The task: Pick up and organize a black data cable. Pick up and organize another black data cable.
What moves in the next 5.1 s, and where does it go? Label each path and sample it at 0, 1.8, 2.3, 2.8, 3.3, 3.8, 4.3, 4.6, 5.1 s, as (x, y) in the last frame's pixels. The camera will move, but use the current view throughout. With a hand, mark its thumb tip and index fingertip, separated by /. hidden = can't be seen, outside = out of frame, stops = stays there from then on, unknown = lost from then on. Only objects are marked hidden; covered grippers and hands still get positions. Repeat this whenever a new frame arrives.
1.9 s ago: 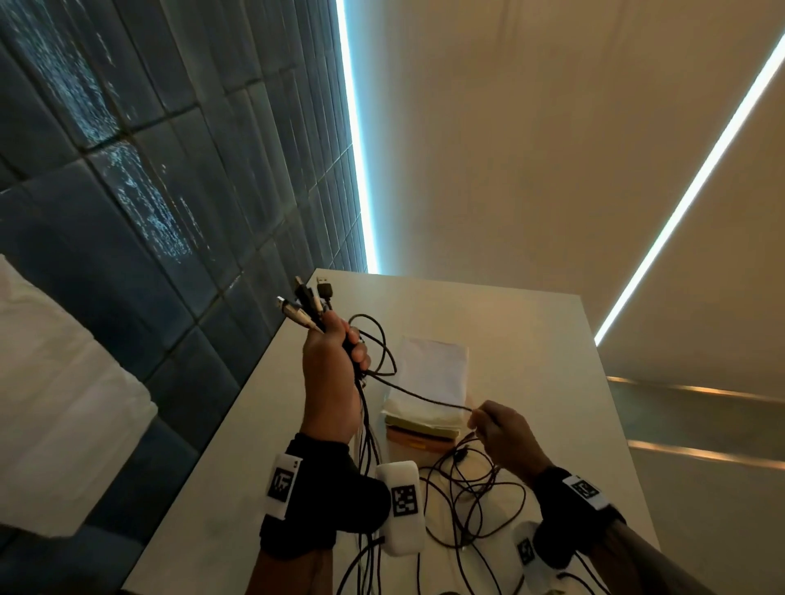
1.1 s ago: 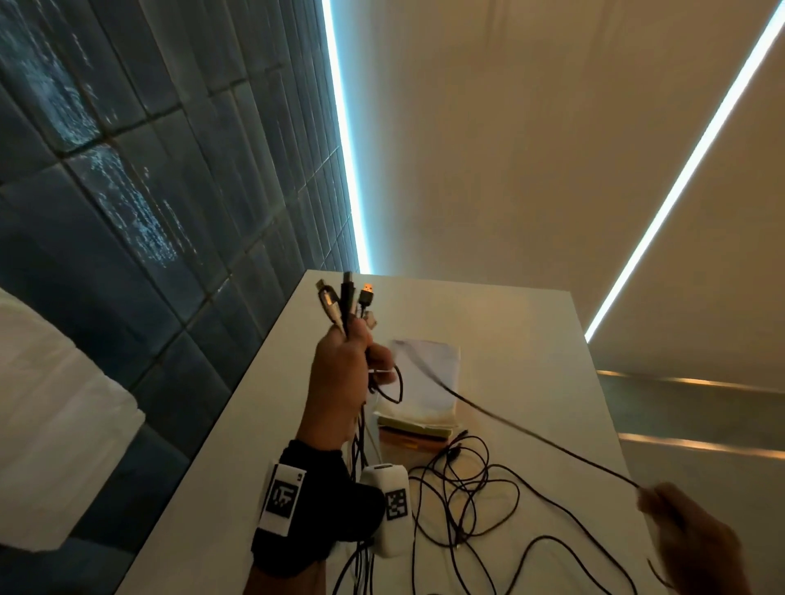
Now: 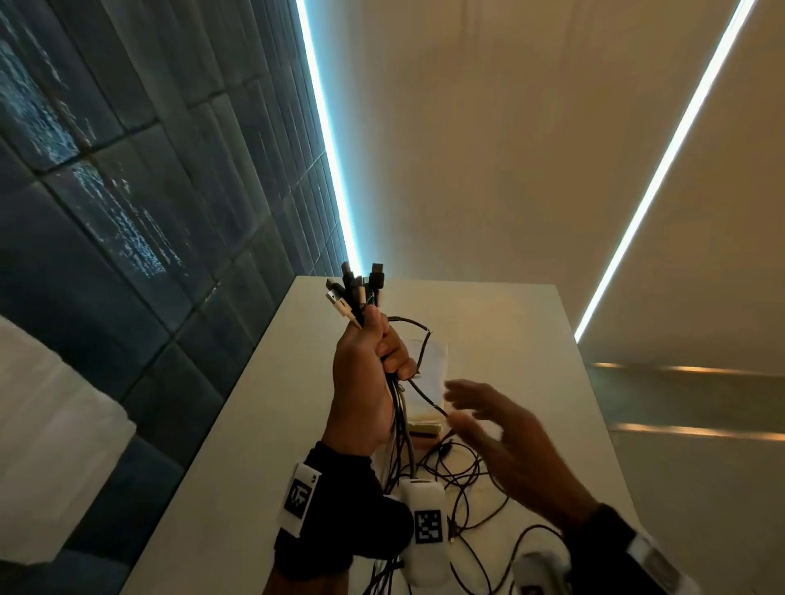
bundle of black and white cables: hidden (368, 321) (314, 301) (323, 360) (326, 376) (388, 364) (380, 365) (370, 376) (351, 377)
black data cable: (472, 509) (472, 509) (472, 509) (472, 509) (416, 482) (391, 463) (392, 475) (393, 474) (420, 421)

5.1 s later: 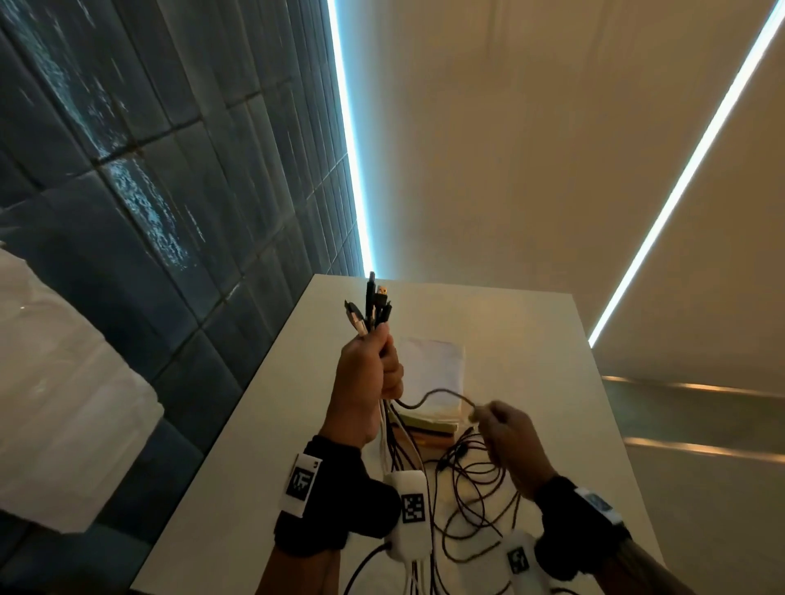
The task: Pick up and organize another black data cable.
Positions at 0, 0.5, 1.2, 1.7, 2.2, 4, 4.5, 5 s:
bundle of black and white cables: (383, 368) (408, 368) (375, 357) (374, 363) (380, 358) (402, 351) (414, 352) (426, 353)
black data cable: (469, 402) (463, 437) (435, 427) (442, 354) (420, 390) (503, 411) (569, 446) (564, 429)
left hand: (385, 327)/(386, 349) (403, 324)/(410, 346) (367, 308)/(373, 328) (371, 323)/(376, 341) (372, 308)/(378, 327) (401, 304)/(401, 321) unknown
right hand: (477, 412)/(474, 429) (439, 396)/(438, 413) (439, 442)/(437, 469) (455, 370)/(449, 382) (425, 405)/(418, 423) (564, 471)/(582, 509) (774, 513)/(766, 538) (600, 424)/(592, 427)

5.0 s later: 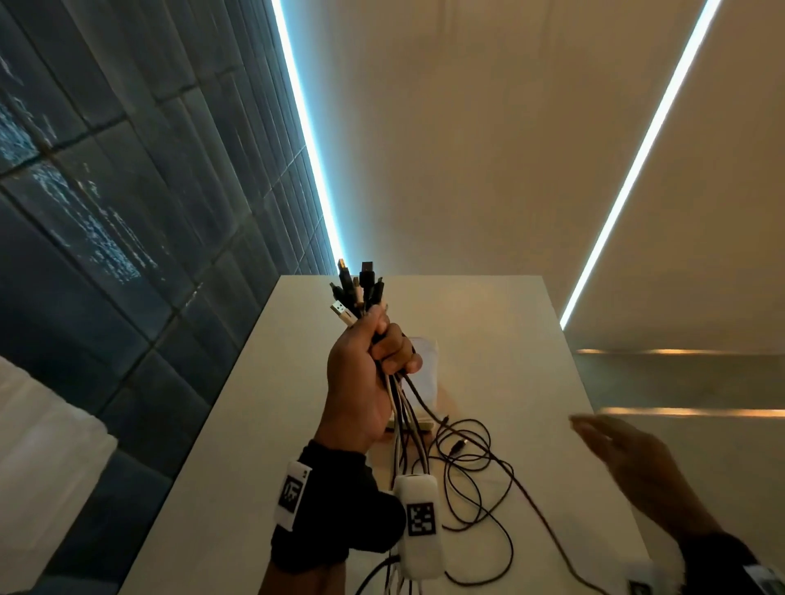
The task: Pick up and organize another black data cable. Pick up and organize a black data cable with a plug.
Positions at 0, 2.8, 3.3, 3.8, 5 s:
bundle of black and white cables: (385, 362) (446, 348) (374, 358) (370, 363) (405, 379)
thin black cable with plug: (473, 491) (473, 491) (473, 491) (473, 491) (457, 446)
left hand: (380, 309)/(383, 332) (428, 277)/(449, 307) (342, 281)/(357, 303) (354, 304)/(366, 328) (433, 352)/(433, 361)
right hand: (570, 416)/(563, 418) (493, 385)/(482, 442) (630, 587)/outside (517, 456)/(526, 470) (435, 367)/(420, 358)

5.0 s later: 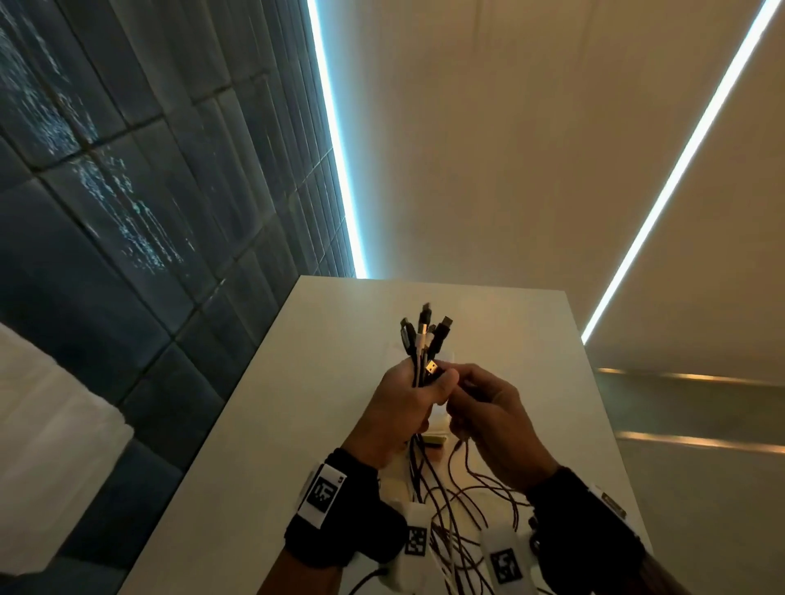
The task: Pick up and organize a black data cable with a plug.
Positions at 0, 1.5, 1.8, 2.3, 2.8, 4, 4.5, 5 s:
bundle of black and white cables: (420, 393) (371, 378) (401, 397) (387, 384) (368, 388) (406, 386) (390, 386) (429, 385)
thin black cable with plug: (472, 472) (480, 492) (479, 451) (474, 504) (477, 506) (484, 516) (489, 495) (480, 453)
left hand: (450, 368)/(449, 376) (366, 322)/(374, 347) (402, 347)/(415, 367) (375, 327)/(386, 347) (352, 323)/(363, 343) (394, 324)/(405, 349) (383, 326)/(397, 350) (421, 331)/(434, 352)
right hand: (451, 383)/(436, 372) (489, 453)/(486, 471) (465, 390)/(463, 400) (462, 454)/(462, 476) (488, 495)/(493, 518) (436, 468)/(429, 485) (486, 454)/(484, 472) (460, 415)/(463, 426)

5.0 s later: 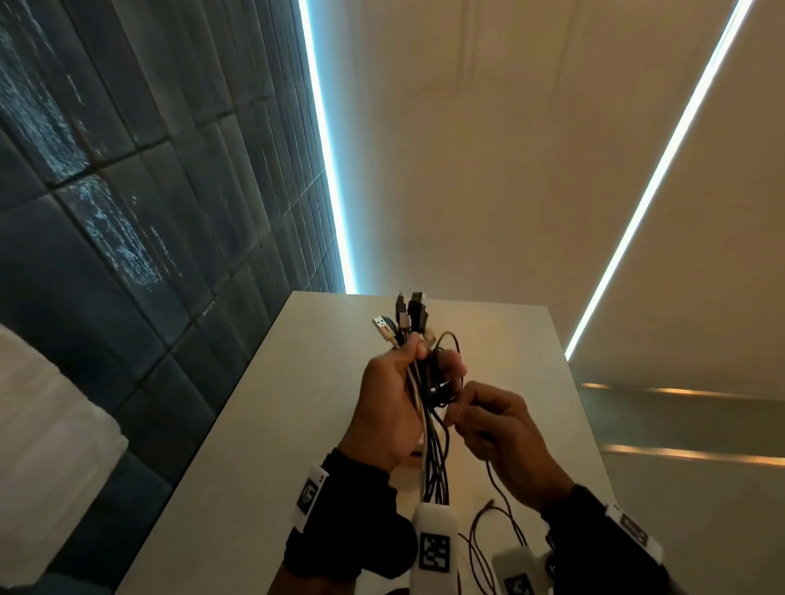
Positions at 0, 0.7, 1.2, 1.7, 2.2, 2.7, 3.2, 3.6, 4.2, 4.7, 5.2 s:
bundle of black and white cables: (423, 386) (355, 366) (417, 397) (373, 362) (349, 376) (409, 405) (387, 381) (359, 377) (387, 388) (407, 392) (403, 396)
thin black cable with plug: (472, 436) (466, 462) (452, 386) (441, 428) (423, 450) (455, 422) (434, 418) (418, 419) (441, 399) (445, 392) (451, 396)
left hand: (415, 337)/(428, 355) (346, 308)/(354, 329) (418, 354)/(432, 367) (355, 311)/(364, 324) (329, 317)/(337, 331) (403, 358)/(416, 370) (371, 327)/(385, 342) (336, 322)/(347, 338) (380, 334)/(388, 353) (392, 338)/(406, 355) (434, 353)/(430, 372)
right hand: (452, 414)/(455, 425) (501, 493)/(505, 519) (460, 393)/(456, 402) (470, 455)/(476, 486) (473, 504)/(481, 525) (462, 390)/(453, 401) (451, 449)/(453, 476) (470, 499)/(484, 525) (494, 424)/(491, 447) (447, 403)/(445, 438) (480, 381)/(462, 394)

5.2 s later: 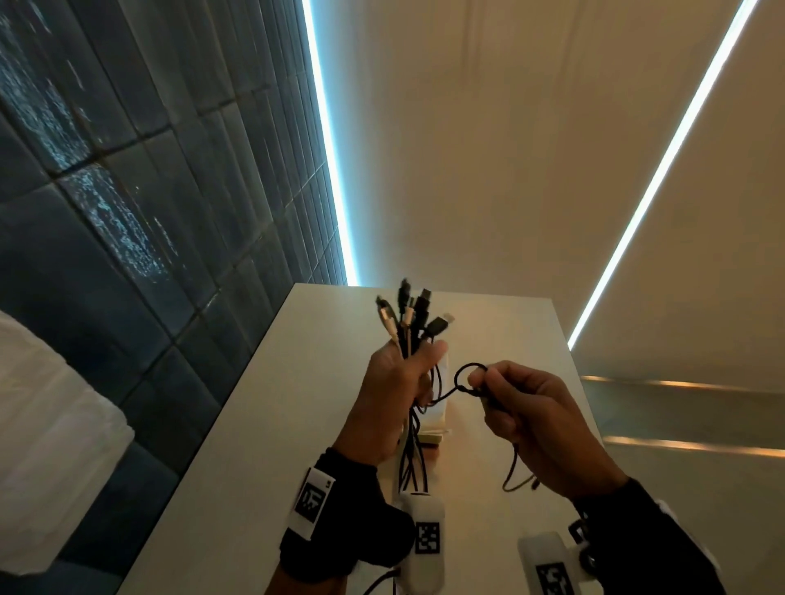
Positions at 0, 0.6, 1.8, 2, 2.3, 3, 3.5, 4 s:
bundle of black and white cables: (411, 386) (421, 395) (445, 401) (431, 401) (439, 405) (435, 407) (376, 386) (398, 373)
thin black cable with plug: (460, 386) (471, 376) (475, 405) (469, 401) (477, 399) (480, 402) (444, 358) (433, 368)
left hand: (443, 344)/(439, 363) (449, 352)/(449, 362) (474, 363)/(469, 384) (460, 355)/(462, 368) (463, 350)/(468, 373) (458, 361)/(453, 388) (382, 337)/(400, 348) (393, 319)/(411, 332)
right hand: (490, 372)/(471, 384) (514, 377)/(521, 385) (473, 399)/(486, 406) (479, 406)/(496, 410) (515, 380)/(513, 403) (533, 381)/(530, 373) (682, 387)/(686, 395) (471, 421)/(461, 405)

